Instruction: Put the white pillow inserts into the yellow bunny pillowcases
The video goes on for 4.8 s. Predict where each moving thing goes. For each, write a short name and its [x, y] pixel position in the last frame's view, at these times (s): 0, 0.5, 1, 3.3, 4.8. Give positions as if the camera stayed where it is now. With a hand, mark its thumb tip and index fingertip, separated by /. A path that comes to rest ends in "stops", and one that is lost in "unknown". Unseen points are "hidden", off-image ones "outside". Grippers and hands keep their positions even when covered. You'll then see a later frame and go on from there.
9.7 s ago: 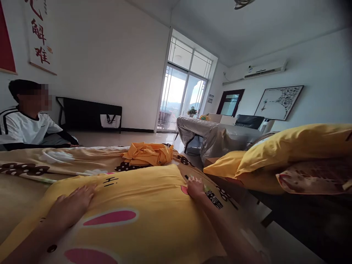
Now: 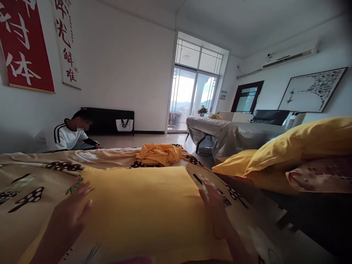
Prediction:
pillow in yellow bunny pillowcase: [140, 214] [140, 210] [137, 203] [143, 201] [135, 195]
right hand: [201, 190]/[201, 181] [181, 190]/[182, 182] [181, 191]/[182, 182] [175, 172]/[174, 165] [192, 189]/[191, 183]

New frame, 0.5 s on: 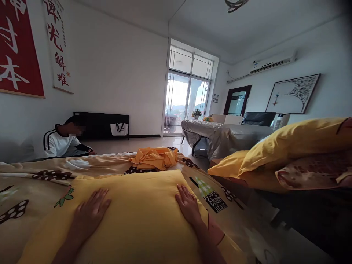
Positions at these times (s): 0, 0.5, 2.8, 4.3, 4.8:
pillow in yellow bunny pillowcase: [135, 219] [132, 211] [138, 208] [130, 202] [131, 204]
left hand: [104, 202]/[105, 191] [102, 208]/[106, 195] [118, 177]/[122, 171] unknown
right hand: [177, 194]/[178, 185] [177, 195]/[178, 186] [171, 175]/[169, 169] [188, 192]/[187, 186] [196, 203]/[192, 197]

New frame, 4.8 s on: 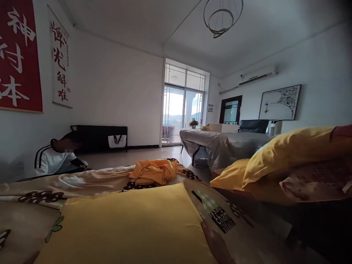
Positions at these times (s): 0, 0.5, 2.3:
pillow in yellow bunny pillowcase: [129, 227] [137, 239] [129, 238]
right hand: [201, 223]/[197, 216] [185, 192]/[186, 176] [198, 229]/[194, 212]

